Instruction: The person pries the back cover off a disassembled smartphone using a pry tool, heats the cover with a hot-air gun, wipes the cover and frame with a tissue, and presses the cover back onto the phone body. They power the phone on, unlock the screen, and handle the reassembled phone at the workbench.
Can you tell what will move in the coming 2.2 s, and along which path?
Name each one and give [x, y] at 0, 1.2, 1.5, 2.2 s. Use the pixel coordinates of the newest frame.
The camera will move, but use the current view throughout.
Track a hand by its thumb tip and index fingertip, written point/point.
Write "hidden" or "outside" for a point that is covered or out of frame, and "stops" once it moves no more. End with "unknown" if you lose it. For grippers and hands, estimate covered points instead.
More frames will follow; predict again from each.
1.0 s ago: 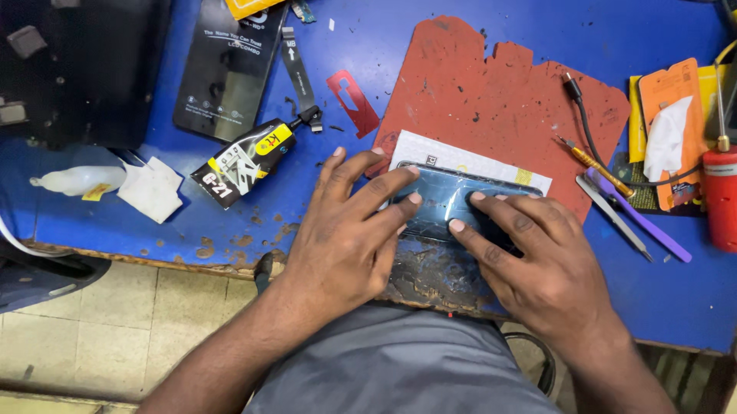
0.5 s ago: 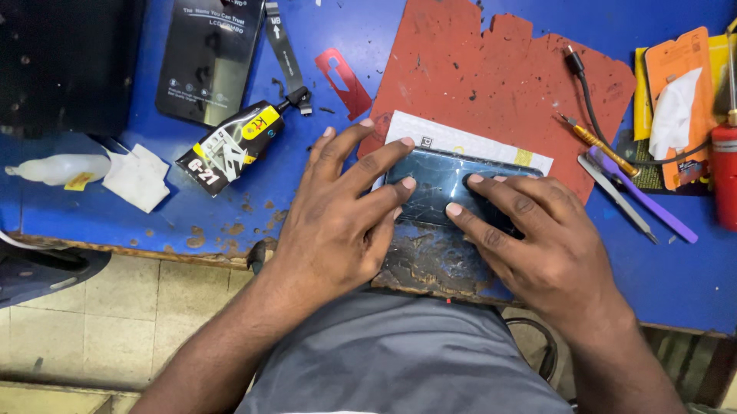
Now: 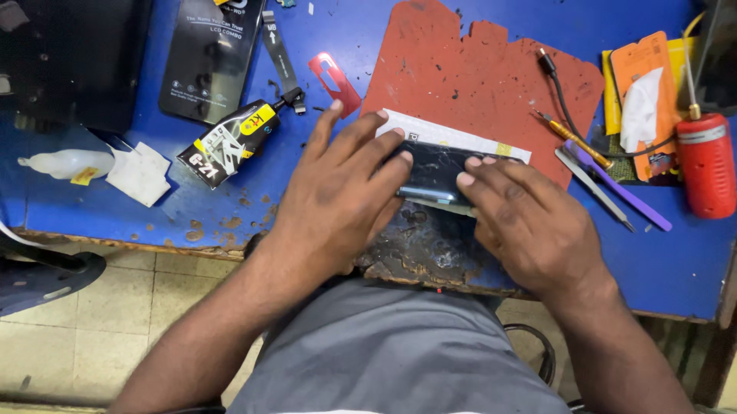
dark blue smartphone: [447, 178] [433, 150] [441, 148] [447, 157]
left hand: [396, 202]/[405, 161] [421, 141]/[423, 109] [430, 139]/[437, 104] [438, 143]/[440, 117]
right hand: [482, 204]/[468, 173] [460, 194]/[496, 137] [466, 193]/[504, 133] [466, 196]/[485, 141]

